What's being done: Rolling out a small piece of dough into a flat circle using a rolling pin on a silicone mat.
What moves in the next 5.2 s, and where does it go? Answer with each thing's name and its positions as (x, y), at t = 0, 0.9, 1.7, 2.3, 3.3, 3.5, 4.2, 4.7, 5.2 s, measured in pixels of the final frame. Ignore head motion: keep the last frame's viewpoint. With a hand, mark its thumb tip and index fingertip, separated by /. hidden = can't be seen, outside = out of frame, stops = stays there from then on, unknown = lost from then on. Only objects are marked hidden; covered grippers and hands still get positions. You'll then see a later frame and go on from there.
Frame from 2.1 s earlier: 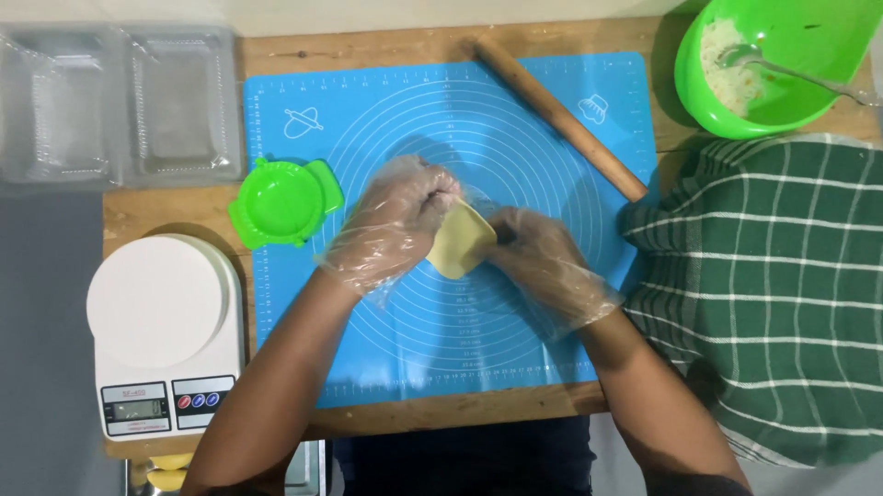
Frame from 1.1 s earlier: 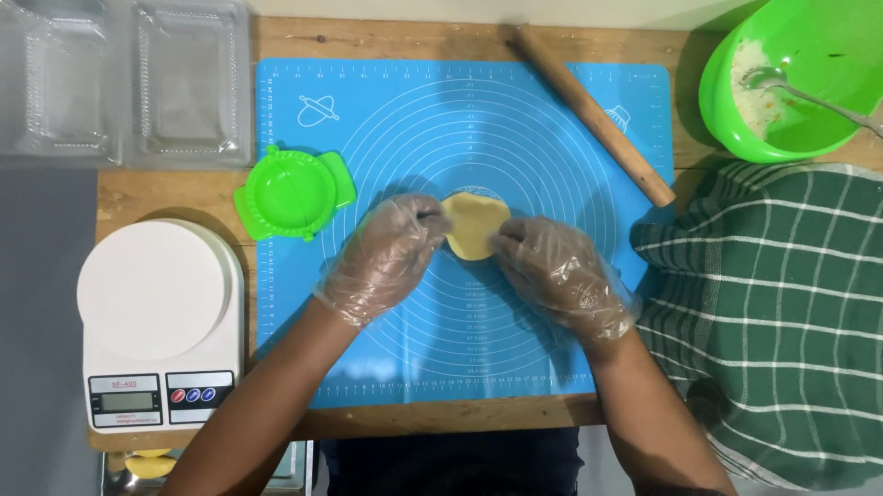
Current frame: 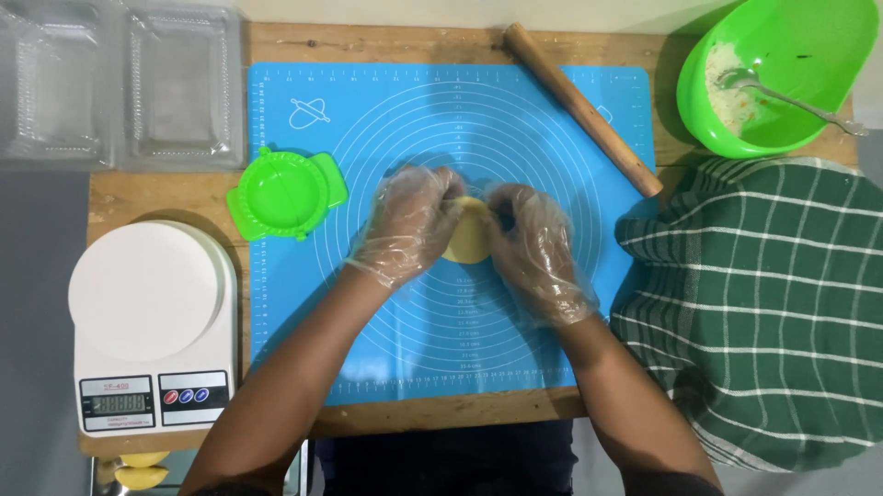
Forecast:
wooden rolling pin: (584, 110) (575, 114) (463, 198) (468, 255) (467, 248) (474, 266) (474, 278) (473, 222) (475, 253)
left hand: (458, 208)/(461, 198) (491, 200)/(469, 137) (397, 209)/(380, 151) (435, 221)/(424, 167) (429, 210)/(425, 157) (432, 242)/(425, 185) (430, 277)/(412, 250) (443, 196)/(422, 143) (442, 247)/(449, 199)
right hand: (482, 220)/(488, 202) (580, 164)/(601, 124) (542, 216)/(540, 198) (505, 239)/(505, 197) (503, 218)/(523, 170) (502, 241)/(525, 192) (519, 259)/(522, 220) (499, 171)/(504, 121) (511, 238)/(529, 188)

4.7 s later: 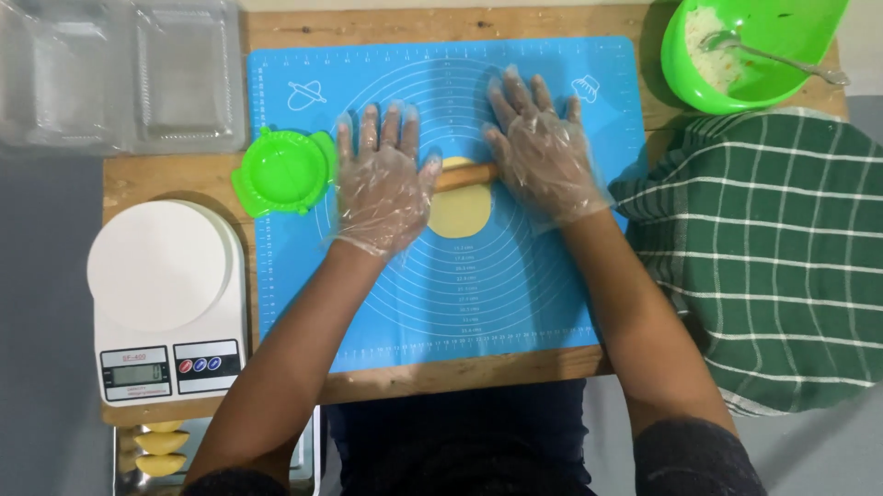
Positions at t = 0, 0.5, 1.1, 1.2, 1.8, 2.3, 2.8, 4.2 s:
wooden rolling pin: (464, 175) (471, 202) (472, 232) (472, 236) (463, 188) (459, 199) (471, 235) (482, 203)
left hand: (436, 159)/(413, 109) (437, 207)/(442, 161) (431, 235)/(426, 203) (429, 236)/(424, 206) (422, 196)/(409, 166) (415, 223)/(417, 175) (413, 251)/(433, 221) (458, 193)/(441, 139)
right hand: (488, 130)/(491, 84) (504, 196)/(519, 148) (508, 260)/(526, 203) (506, 267)/(523, 209) (505, 166)/(515, 128) (492, 193)/(510, 142) (514, 273)/(527, 215) (512, 175)/(525, 130)

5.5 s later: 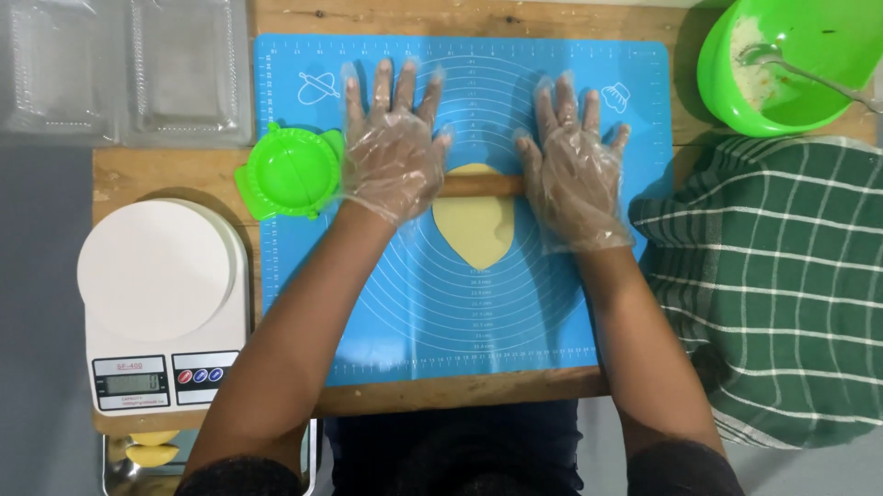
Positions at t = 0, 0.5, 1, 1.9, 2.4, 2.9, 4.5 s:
wooden rolling pin: (490, 186) (487, 160) (494, 146) (514, 178) (514, 140) (512, 142) (484, 120)
left hand: (453, 132)/(439, 70) (441, 82)/(436, 23) (469, 146)/(438, 135) (500, 134)/(478, 76) (471, 57)/(462, 10) (460, 148)/(451, 125) (409, 63)/(416, 38)
right hand: (521, 135)/(545, 83) (515, 98)/(542, 50) (542, 50)/(559, 27) (539, 105)/(559, 69) (568, 25)/(574, 40) (586, 31)/(590, 50) (508, 131)/(511, 106)

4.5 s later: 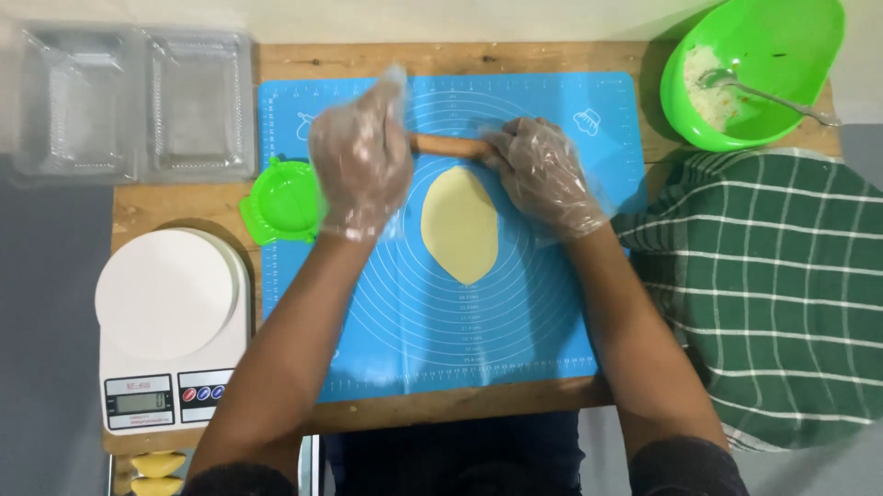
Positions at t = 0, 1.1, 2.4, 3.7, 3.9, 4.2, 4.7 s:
pale yellow dough piece: (459, 225) (466, 230) (472, 181) (465, 223) stops
wooden rolling pin: (462, 147) (558, 128) (552, 129) (548, 130) (543, 135) (461, 193) (468, 232)
left hand: (389, 101)/(394, 79) (466, 186)/(471, 164) (443, 177)/(442, 165) (498, 308)/(493, 244) (472, 290)/(470, 242) (393, 203)/(390, 149) (439, 227)/(427, 179)
right hand: (485, 157)/(487, 134) (575, 157)/(579, 141) (515, 190)/(516, 180) (554, 170)/(567, 129) (559, 163)/(564, 133) (522, 210)/(513, 188) (510, 237)/(492, 218)

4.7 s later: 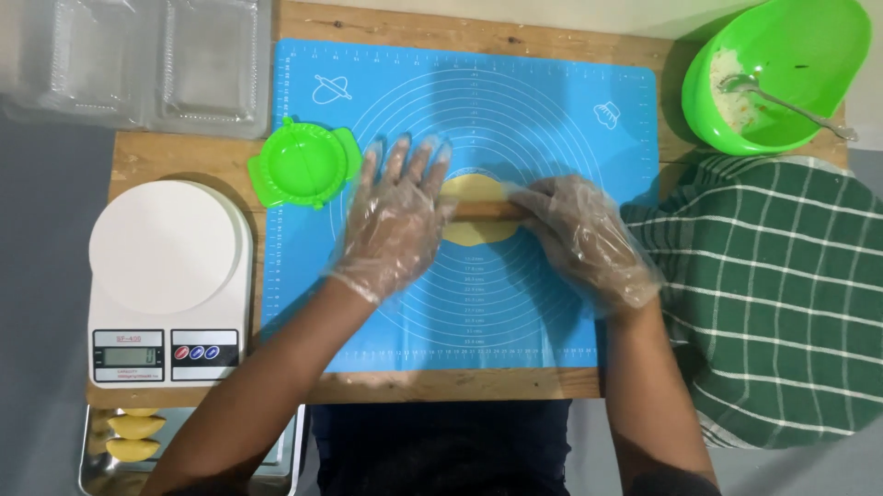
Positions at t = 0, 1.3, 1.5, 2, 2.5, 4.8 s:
wooden rolling pin: (486, 209) (480, 164) (485, 163) (504, 218) (498, 184) (483, 228)
left hand: (458, 201)/(448, 152) (445, 94)/(431, 74) (462, 156)/(435, 151) (490, 230)/(464, 194) (477, 144)/(473, 93) (405, 232)/(422, 193)
right hand: (529, 218)/(511, 198) (516, 112)/(532, 71) (529, 101)/(540, 72) (546, 205)/(563, 165) (525, 129)/(540, 81) (516, 228)/(538, 180)

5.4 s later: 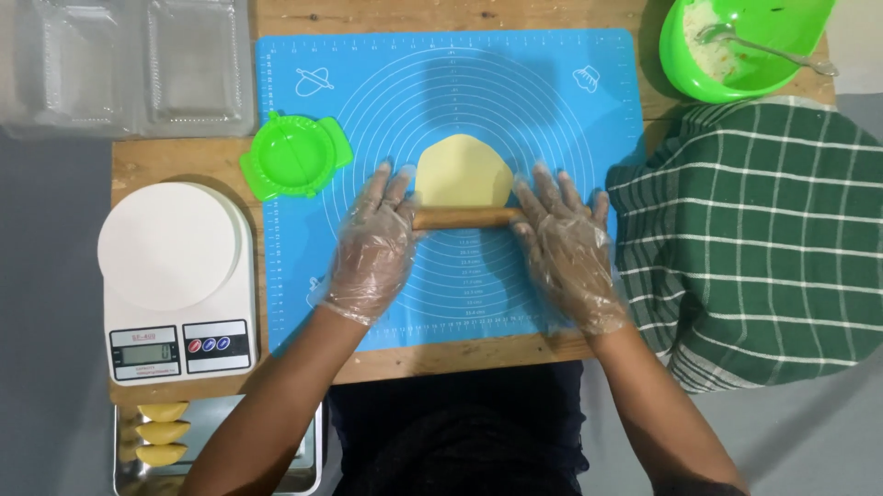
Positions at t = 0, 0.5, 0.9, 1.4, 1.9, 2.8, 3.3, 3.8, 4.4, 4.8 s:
wooden rolling pin: (469, 218) (469, 168) (480, 195) (483, 222) (467, 186) (477, 211) (479, 226) (477, 159) (488, 196) (486, 218)
left hand: (433, 226)/(427, 190) (441, 173)/(424, 141) (447, 191)/(444, 152) (436, 225)/(437, 196) (416, 192)/(410, 175) (416, 253)/(430, 211) (426, 240)/(427, 197) (440, 170)/(412, 126) (456, 188)/(456, 139) (438, 216)/(447, 181)
right hand: (519, 225)/(520, 181) (510, 122)/(520, 79) (524, 196)/(545, 146) (520, 261)/(547, 205) (524, 177)/(531, 149) (520, 225)/(530, 170) (528, 263)/(538, 213) (522, 119)/(531, 75) (527, 219)/(553, 164) (514, 268)/(547, 209)

